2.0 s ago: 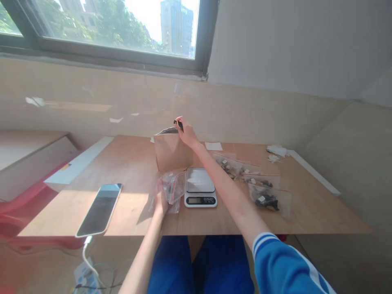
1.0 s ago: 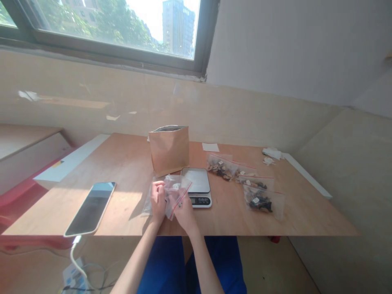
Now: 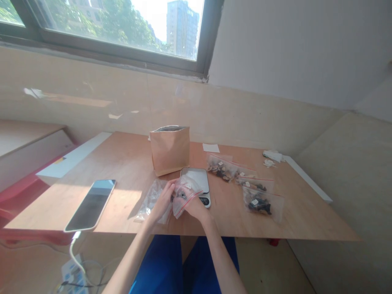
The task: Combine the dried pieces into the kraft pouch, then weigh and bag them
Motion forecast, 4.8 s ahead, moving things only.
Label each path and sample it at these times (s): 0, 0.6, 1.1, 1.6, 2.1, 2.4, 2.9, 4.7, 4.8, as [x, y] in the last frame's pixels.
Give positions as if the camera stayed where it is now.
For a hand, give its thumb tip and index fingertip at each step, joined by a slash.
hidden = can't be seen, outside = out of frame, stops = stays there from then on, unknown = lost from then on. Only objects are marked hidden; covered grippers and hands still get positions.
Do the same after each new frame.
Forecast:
clear zip bag with red seal: [185, 194] [186, 191] [185, 191] [184, 192] [175, 196] [167, 205] [160, 200] [162, 195] [162, 195]
small bunch of dark dried pieces: hidden hidden [185, 195] [188, 194] [192, 183] [188, 190] [179, 203] [169, 129] hidden
left hand: [175, 184]/[180, 181] [175, 192]/[175, 183] [177, 198]/[175, 191] [173, 195]/[170, 190] [164, 213]/[172, 193] [159, 187]/[166, 192] [158, 180]/[152, 176] [171, 188]/[180, 186] unknown
right hand: [175, 195]/[168, 189] [180, 189]/[174, 191] [180, 192]/[181, 191] [181, 191]/[181, 191] [184, 181]/[186, 182] [172, 194]/[169, 192] [181, 199]/[181, 202] [164, 131]/[172, 136] [164, 131]/[172, 135]

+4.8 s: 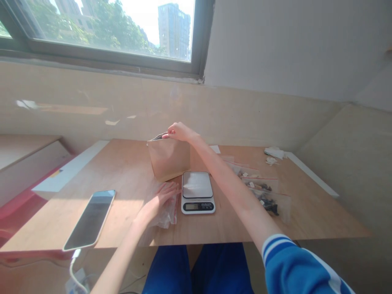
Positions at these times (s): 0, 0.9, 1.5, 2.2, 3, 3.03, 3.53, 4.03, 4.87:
clear zip bag of tan dried slices: hidden [221, 169] [220, 195] [191, 216] [191, 215] [191, 216] [185, 215] [181, 207] [169, 201]
handful of tan dried slices: hidden hidden hidden hidden hidden hidden hidden [185, 210] [179, 191]
right hand: [162, 136]/[171, 139] [225, 165]/[225, 162] [224, 190]/[221, 194] [192, 209]/[192, 218] [219, 200]/[214, 206] [218, 199]/[212, 206] [196, 213]/[181, 205] [178, 211]/[174, 192] [174, 191]/[172, 191]

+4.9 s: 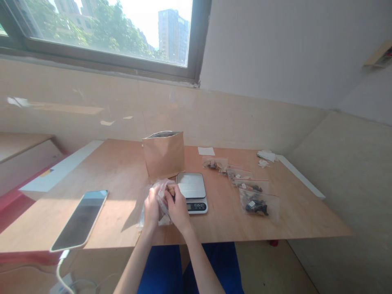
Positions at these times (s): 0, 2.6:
handful of tan dried slices: [171, 191] [162, 142]
right hand: [167, 191]/[164, 191] [166, 150]/[164, 150]

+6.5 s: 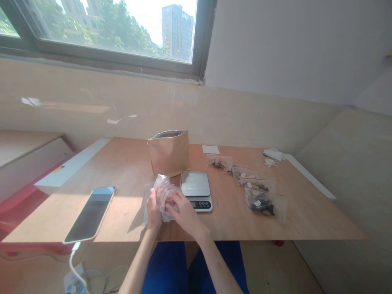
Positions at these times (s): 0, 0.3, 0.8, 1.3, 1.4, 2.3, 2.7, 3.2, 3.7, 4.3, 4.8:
clear zip bag of tan dried slices: [165, 196] [177, 195] [174, 199] [163, 201] [162, 201] [173, 208] [171, 205] [161, 202] [159, 199] [169, 197] [169, 201]
handful of tan dried slices: hidden hidden [182, 192] [185, 190] [187, 191] [192, 169] [204, 170] [186, 128] [169, 132] hidden hidden
left hand: [155, 189]/[165, 188] [168, 185]/[175, 193] [165, 188]/[172, 188] [152, 191]/[157, 189] [153, 192]/[156, 190] [164, 193]/[164, 197] [168, 191]/[165, 196] [153, 194]/[149, 192] [152, 196]/[148, 191] [162, 200]/[162, 191] [164, 199]/[164, 193]
right hand: [169, 204]/[161, 202] [172, 213]/[163, 202] [178, 192]/[178, 186] [182, 190]/[181, 191] [185, 190]/[182, 192] [192, 166]/[192, 171] [209, 164]/[203, 173] [184, 129]/[185, 129] [169, 132]/[170, 136] [174, 181]/[174, 180] [181, 176]/[182, 183]

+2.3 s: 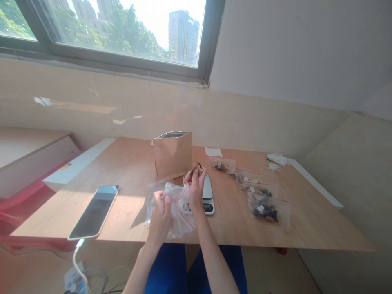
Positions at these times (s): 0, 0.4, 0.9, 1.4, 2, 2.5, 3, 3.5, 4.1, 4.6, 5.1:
clear zip bag of tan dried slices: [177, 209] [175, 205] [165, 202] [162, 199] [173, 198] [173, 202] [180, 212] [169, 212] [162, 202] stops
clear zip bag of brown dried pieces: [222, 167] [222, 167] [222, 167] [222, 167] [222, 167] [222, 167] [222, 167] [222, 167] [222, 167] [222, 167] [223, 159]
handful of tan dried slices: [195, 171] [207, 172] [190, 131] [174, 133] hidden hidden hidden hidden hidden hidden hidden
left hand: [167, 194]/[166, 198] [170, 192]/[168, 197] [156, 194]/[152, 192] [154, 196]/[151, 191] [164, 200]/[165, 192] [166, 200]/[167, 194] [172, 200]/[179, 196] [150, 186]/[158, 188] [152, 179]/[145, 175] [170, 201]/[172, 189] [168, 199]/[171, 194]
right hand: [196, 168]/[195, 173] [213, 167]/[206, 175] [188, 131]/[189, 131] [173, 133]/[173, 137] [177, 182]/[177, 181] [184, 177]/[184, 185] [183, 178]/[185, 188] [182, 202]/[181, 209] [173, 197]/[177, 202] [211, 177]/[209, 171] [222, 167]/[223, 159]

